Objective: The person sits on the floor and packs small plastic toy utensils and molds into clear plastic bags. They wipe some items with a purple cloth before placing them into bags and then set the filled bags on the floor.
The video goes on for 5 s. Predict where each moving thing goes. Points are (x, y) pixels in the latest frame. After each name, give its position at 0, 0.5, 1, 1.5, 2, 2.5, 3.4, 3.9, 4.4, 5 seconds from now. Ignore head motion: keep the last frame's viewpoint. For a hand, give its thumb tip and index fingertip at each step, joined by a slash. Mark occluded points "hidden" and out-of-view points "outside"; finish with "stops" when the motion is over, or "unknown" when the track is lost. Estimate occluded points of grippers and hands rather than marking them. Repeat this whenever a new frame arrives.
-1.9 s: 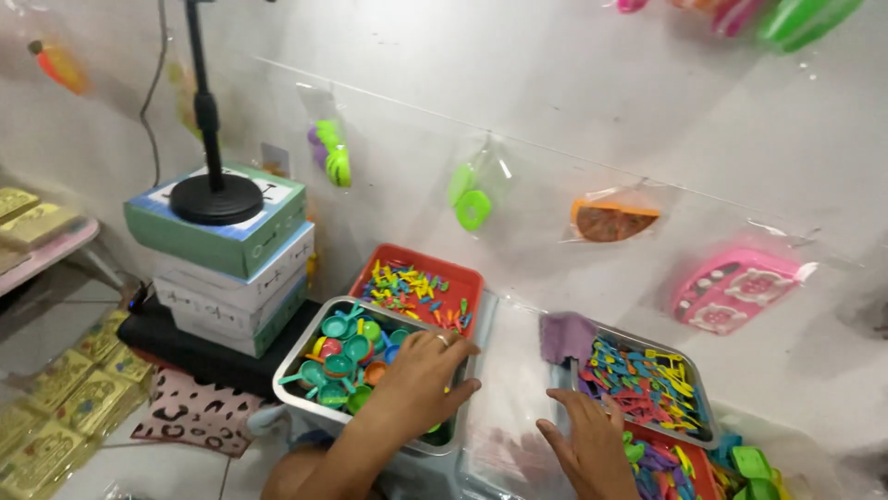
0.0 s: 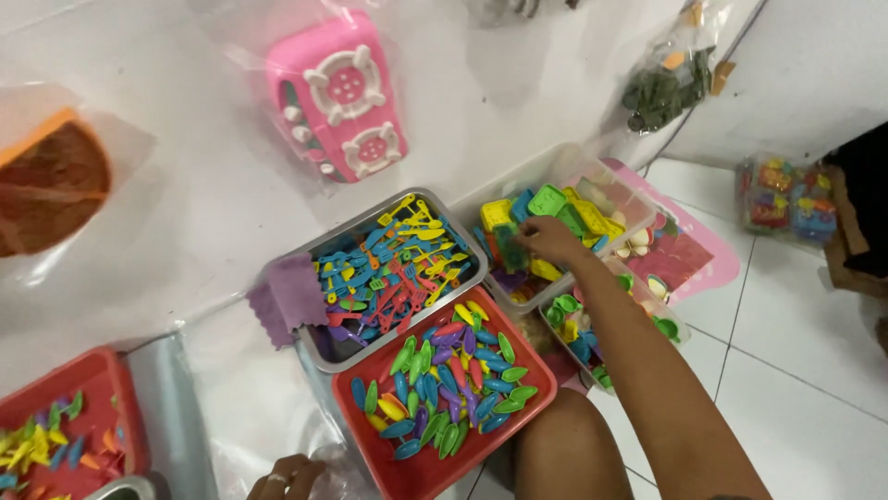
green toy stove with blue burners: (509, 246) (405, 300) outside (61, 493) (90, 418) (155, 434) (161, 458) (199, 471) (192, 439) (139, 450)
purple cloth: (287, 296) (287, 296) (290, 299) (258, 297) (232, 372) (251, 409) (258, 423) (252, 426) (254, 405) (218, 492)
right hand: (514, 239)/(519, 239) (427, 297)/(419, 275) (251, 327)/(271, 285) (238, 333)/(246, 317) (192, 432)/(164, 421) (215, 442)/(195, 434) (207, 468)/(202, 456) (219, 471)/(183, 454) (226, 463)/(184, 439) outside

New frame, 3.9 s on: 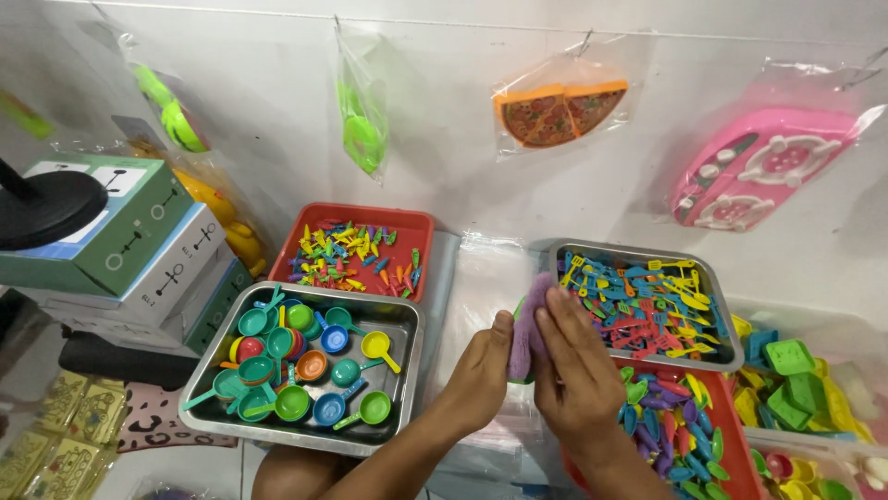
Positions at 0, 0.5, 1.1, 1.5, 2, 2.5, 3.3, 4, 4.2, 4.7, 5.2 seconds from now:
green toy stove with blue burners: (520, 326) (509, 304) (489, 286) (518, 299) (527, 342) (502, 308) (512, 320) (516, 348) (510, 353) (494, 312) (479, 319)
purple cloth: (530, 326) (529, 314) (485, 349) (525, 340) (589, 312) (537, 340) (522, 350) (529, 343) (530, 343) (516, 372) (566, 340)
left hand: (506, 311)/(520, 364) (486, 298)/(516, 304) (455, 285)/(521, 294) (483, 299)/(523, 289) (508, 315)/(492, 365) (466, 287)/(495, 276) (481, 303)/(537, 283) (518, 314)/(541, 292) (501, 302)/(531, 283) (466, 286)/(512, 270) (443, 280)/(492, 265)
right hand: (544, 336)/(543, 308) (530, 335)/(532, 300) (492, 369)/(483, 347) (541, 336)/(541, 306) (588, 315)/(598, 277) (537, 341)/(543, 319) (519, 344)/(514, 334) (535, 327)/(538, 322) (526, 333)/(528, 319) (498, 356)/(495, 349) (564, 323)/(553, 321)

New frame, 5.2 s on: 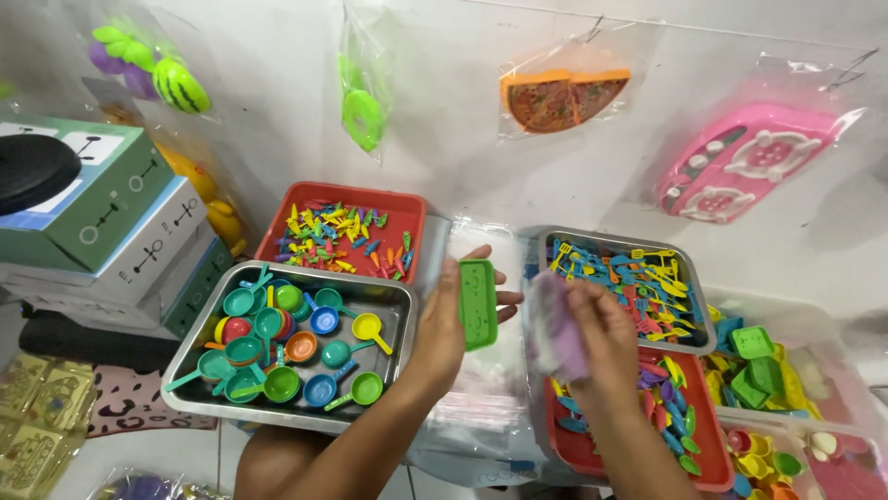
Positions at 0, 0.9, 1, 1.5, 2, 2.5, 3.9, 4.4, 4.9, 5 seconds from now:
green toy stove with blue burners: (477, 303) (463, 295) (466, 302) (506, 296) (535, 320) (540, 312) (500, 329) (463, 315) stops
purple cloth: (558, 326) (551, 270) (535, 252) (532, 256) (532, 256) (532, 256) (532, 256) (527, 256) (542, 338) (519, 334)
left hand: (445, 263)/(490, 251) (435, 251)/(476, 250) (450, 256)/(480, 255) (499, 278)/(498, 279) (531, 313)/(529, 304) (531, 314)/(532, 295) (486, 331)/(496, 284) (492, 335)/(494, 287) (548, 320)/(545, 327) (528, 319)/(531, 313)
right hand: (559, 308)/(547, 306) (587, 232)/(571, 240) (569, 218)/(556, 224) (517, 316)/(519, 302) (552, 324)/(550, 304) (544, 334)/(556, 297) (549, 292)/(569, 268) (550, 253)/(554, 251) (614, 356)/(618, 326) (696, 378)/(710, 343)

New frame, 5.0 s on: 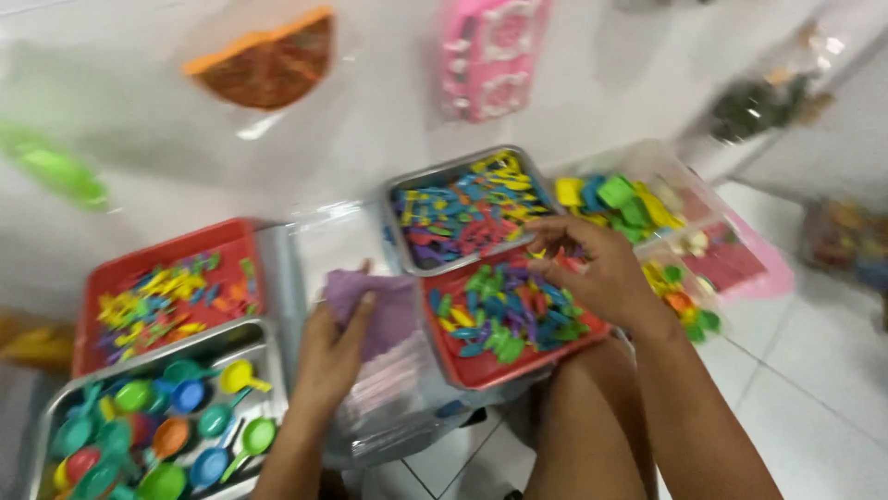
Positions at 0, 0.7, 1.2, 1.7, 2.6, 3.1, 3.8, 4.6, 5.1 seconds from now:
purple cloth: (372, 308) (359, 307) (355, 312) (369, 305) (372, 273) (389, 308) (369, 290) (367, 287) (371, 280)
small yellow toy pot: hidden hidden (645, 275) (345, 278) (406, 278) (396, 271) (392, 271) (377, 294) (389, 282)
left hand: (371, 291)/(377, 282) (349, 305)/(317, 314) (343, 301)/(329, 309) (344, 279)/(366, 263) (397, 311)/(384, 296) (370, 297)/(399, 309) (331, 291)/(367, 269) (357, 279)/(392, 305) (383, 301)/(386, 289)
right hand: (532, 266)/(533, 229) (610, 314)/(616, 297) (632, 285)/(646, 268) (367, 294)/(369, 246) (416, 302)/(424, 253) (407, 290)/(407, 250) (401, 291)/(414, 248) (392, 305)/(379, 270) (389, 295)/(386, 260)

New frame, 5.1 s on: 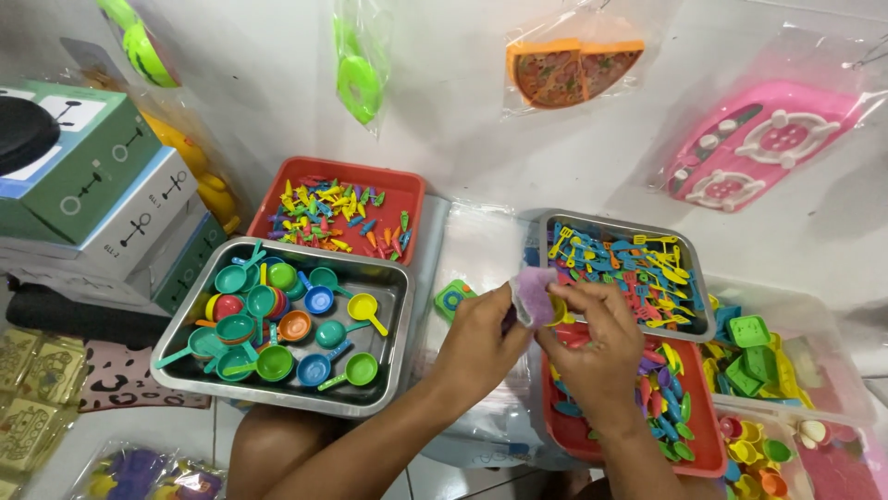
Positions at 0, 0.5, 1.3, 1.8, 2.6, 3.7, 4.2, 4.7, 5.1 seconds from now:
purple cloth: (533, 296) (485, 270) (430, 250) (477, 265) (480, 277) (520, 313) (522, 314) (519, 322) (518, 309)
small yellow toy pot: (558, 308) (543, 297) (494, 321) stops
set of blue toy utensils: hidden hidden hidden hidden (632, 236) (545, 306) (529, 366) (544, 314) (556, 304)
left hand: (531, 320)/(539, 311) (490, 272)/(492, 285) (421, 225)/(429, 228) (488, 251)/(483, 269) (471, 280)/(486, 286) (522, 325)/(513, 337) (531, 325)/(501, 338) (527, 336)/(527, 336) (522, 321)/(520, 318)
right hand: (532, 316)/(553, 285) (536, 316)/(545, 281) (554, 307)/(555, 274) (582, 267)/(585, 251) (647, 246)/(647, 241) (544, 317)/(543, 300) (546, 317)/(536, 307) (544, 322)/(539, 306) (565, 304)/(562, 289)

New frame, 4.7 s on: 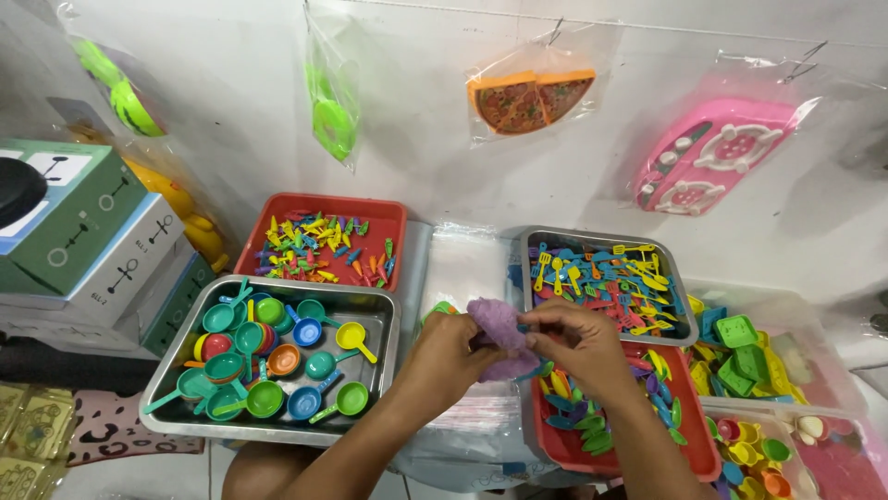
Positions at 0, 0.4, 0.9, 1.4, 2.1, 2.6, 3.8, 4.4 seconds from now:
purple cloth: (501, 337) (499, 325) (491, 303) (501, 319) (488, 312) (496, 321) (462, 296) (492, 302)
set of blue toy utensils: (526, 328) (536, 318) (569, 311) (533, 298) (528, 295) (525, 295) (530, 302) (554, 302)
left hand: (510, 351)/(510, 351) (504, 337)/(501, 334) (489, 311)/(506, 304) (516, 320)/(526, 308) (510, 318)/(512, 302) (515, 317)/(521, 308) (503, 302)/(499, 283) (517, 318)/(517, 330)
right hand: (527, 336)/(521, 321) (545, 316)/(541, 302) (595, 297)/(596, 289) (544, 319)/(549, 307) (541, 326)/(543, 306) (546, 318)/(549, 307) (518, 333)/(528, 315) (521, 333)/(533, 304)

